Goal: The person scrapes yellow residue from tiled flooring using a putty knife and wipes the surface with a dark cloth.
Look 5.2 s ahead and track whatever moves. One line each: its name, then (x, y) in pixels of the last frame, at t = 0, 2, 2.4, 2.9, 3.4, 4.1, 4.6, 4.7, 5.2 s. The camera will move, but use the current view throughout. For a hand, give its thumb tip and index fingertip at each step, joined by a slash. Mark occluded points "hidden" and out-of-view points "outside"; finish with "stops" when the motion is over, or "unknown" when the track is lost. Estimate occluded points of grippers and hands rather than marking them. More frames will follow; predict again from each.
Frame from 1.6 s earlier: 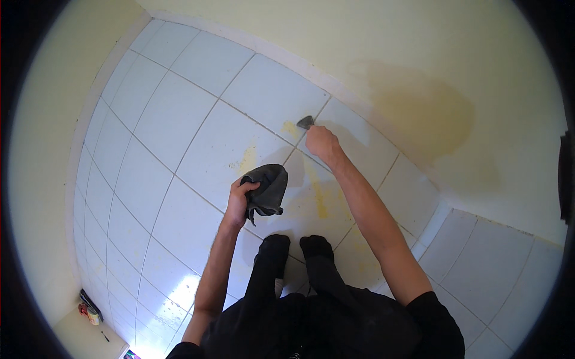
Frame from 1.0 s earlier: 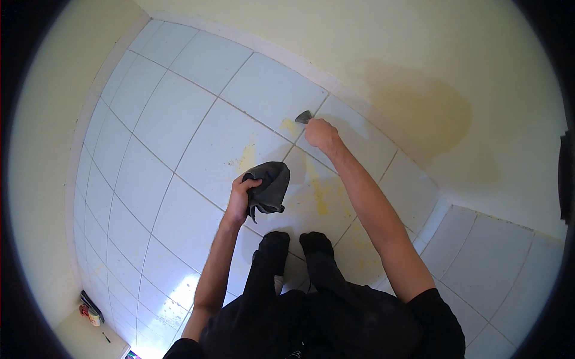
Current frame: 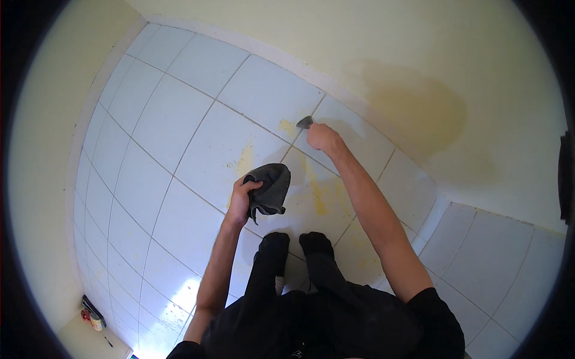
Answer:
metal putty knife: (305, 123) (308, 94) (310, 95) (302, 92) (308, 93) (290, 79) (285, 76) (283, 78) (314, 91)
dark grey cloth: (269, 188) (255, 188) (243, 196) (236, 210) (221, 227) (246, 223) (245, 229) (245, 229) (243, 234)
left hand: (258, 183)/(264, 176) (247, 185)/(254, 178) (232, 195)/(240, 184) (226, 208)/(233, 195) (211, 227)/(217, 213) (234, 221)/(241, 208) (233, 231)/(241, 214) (234, 229)/(240, 213) (234, 234)/(241, 218)
right hand: (313, 137)/(312, 137) (321, 109)/(323, 105) (320, 109)/(321, 105) (311, 101)/(314, 102) (315, 103)/(320, 102) (299, 90)/(303, 94) (292, 86)/(297, 89) (294, 88)/(298, 91) (324, 102)/(325, 104)

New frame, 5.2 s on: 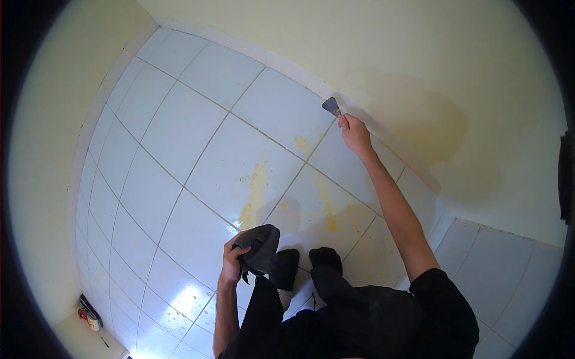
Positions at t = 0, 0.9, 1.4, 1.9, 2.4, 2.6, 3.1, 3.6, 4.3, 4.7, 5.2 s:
metal putty knife: (332, 107) (324, 108) (328, 109) (316, 102) (326, 107) (326, 106) (331, 111) (303, 94) (317, 100) (310, 94) (271, 70)
dark grey cloth: (258, 249) (270, 244) (262, 243) (265, 245) (254, 255) (257, 256) (277, 252) (270, 251) (266, 256) (274, 254) (267, 259)
left hand: (250, 248)/(256, 232) (261, 243)/(268, 228) (252, 243)/(260, 228) (253, 245)/(261, 229) (241, 256)/(249, 239) (244, 257)/(252, 239) (263, 248)/(274, 231) (256, 250)/(266, 232) (252, 256)/(262, 238) (260, 254)/(270, 236) (253, 261)/(262, 243)
right hand: (341, 119)/(343, 121) (338, 119)/(340, 118) (342, 119)/(343, 120) (331, 114)/(332, 116) (336, 116)/(337, 119) (340, 118)/(341, 121) (337, 119)/(344, 124) (316, 106)/(317, 110) (331, 111)/(332, 114) (324, 103)/(326, 106) (281, 82)/(283, 85)

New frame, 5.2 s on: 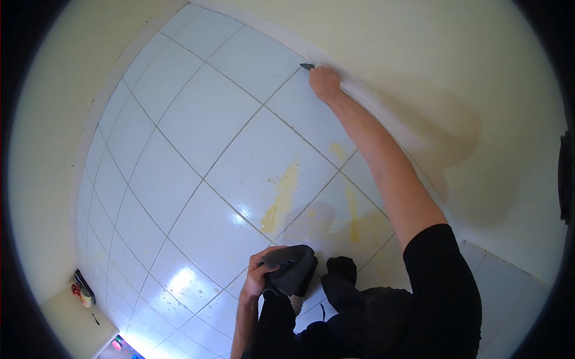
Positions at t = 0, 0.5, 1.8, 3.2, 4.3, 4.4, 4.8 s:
metal putty knife: (308, 66) (366, 117) (396, 213) (394, 244) (393, 238) (391, 235) (342, 222)
dark grey cloth: (290, 267) (290, 270) (362, 160) (212, 67) (186, 99) (189, 102) (334, 210)
left hand: (276, 269)/(286, 250) (276, 270)/(287, 250) (351, 172)/(366, 151) (228, 63)/(223, 58) (180, 93)/(179, 84) (184, 98)/(184, 83) (309, 221)/(344, 212)
right hand: (318, 80)/(318, 84) (373, 129)/(374, 133) (393, 221)/(391, 227) (393, 249)/(395, 254) (396, 250)/(398, 251) (396, 248)/(398, 248) (347, 232)/(348, 230)

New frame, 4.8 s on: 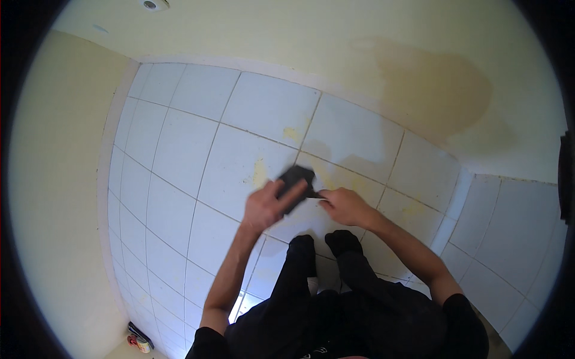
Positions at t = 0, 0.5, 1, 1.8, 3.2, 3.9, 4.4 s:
metal putty knife: (316, 196) (269, 217) (331, 131) (314, 125) (305, 124) (306, 128) (309, 122)
dark grey cloth: (296, 186) (262, 222) (320, 222) (321, 224) (284, 210) (290, 211) (290, 210)
left hand: (279, 203)/(302, 184) (252, 215)/(264, 209) (313, 219)/(318, 211) (314, 220)/(320, 211) (272, 204)/(279, 199) (280, 204)/(285, 198) (281, 205)/(286, 199)
right hand: (323, 203)/(326, 202) (307, 223)/(282, 210) (343, 140)/(348, 139) (324, 136)/(328, 140) (318, 136)/(320, 138) (319, 139)/(321, 141) (321, 131)/(323, 136)

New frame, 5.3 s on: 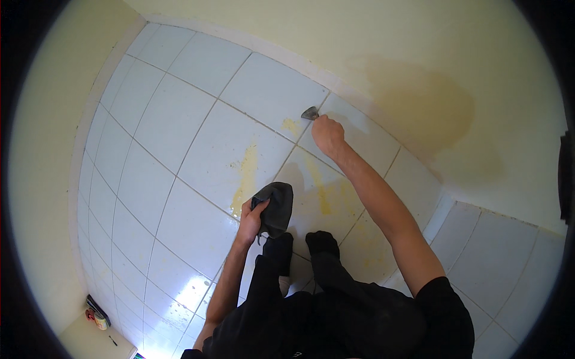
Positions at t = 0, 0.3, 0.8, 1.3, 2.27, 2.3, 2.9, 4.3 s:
metal putty knife: (311, 114) (309, 116) (310, 114) (306, 110) (309, 100) (310, 100) (318, 98) (316, 111)
right hand: (320, 130)/(322, 132) (319, 130)/(320, 131) (316, 126)/(320, 129) (315, 128)/(316, 126) (316, 111)/(318, 114) (316, 111)/(319, 115) (324, 111)/(325, 117) (327, 123)/(329, 128)

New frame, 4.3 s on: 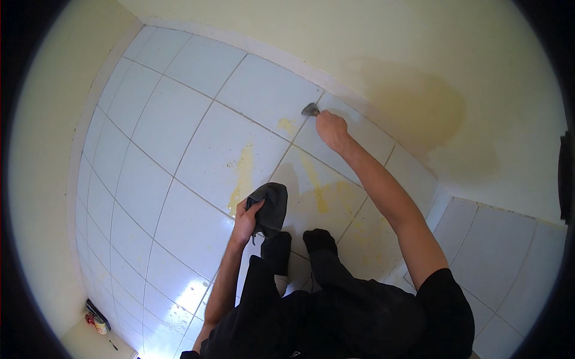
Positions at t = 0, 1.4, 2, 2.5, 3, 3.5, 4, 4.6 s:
metal putty knife: (311, 110) (307, 115) (303, 112) (305, 114) (306, 106) (313, 117) (311, 118) (308, 125)
right hand: (322, 122)/(324, 127) (318, 133)/(317, 129) (315, 129)/(316, 129) (314, 127)/(313, 126) (314, 121)/(315, 120) (325, 126)/(328, 128) (322, 127)/(326, 126) (316, 133)/(325, 137)

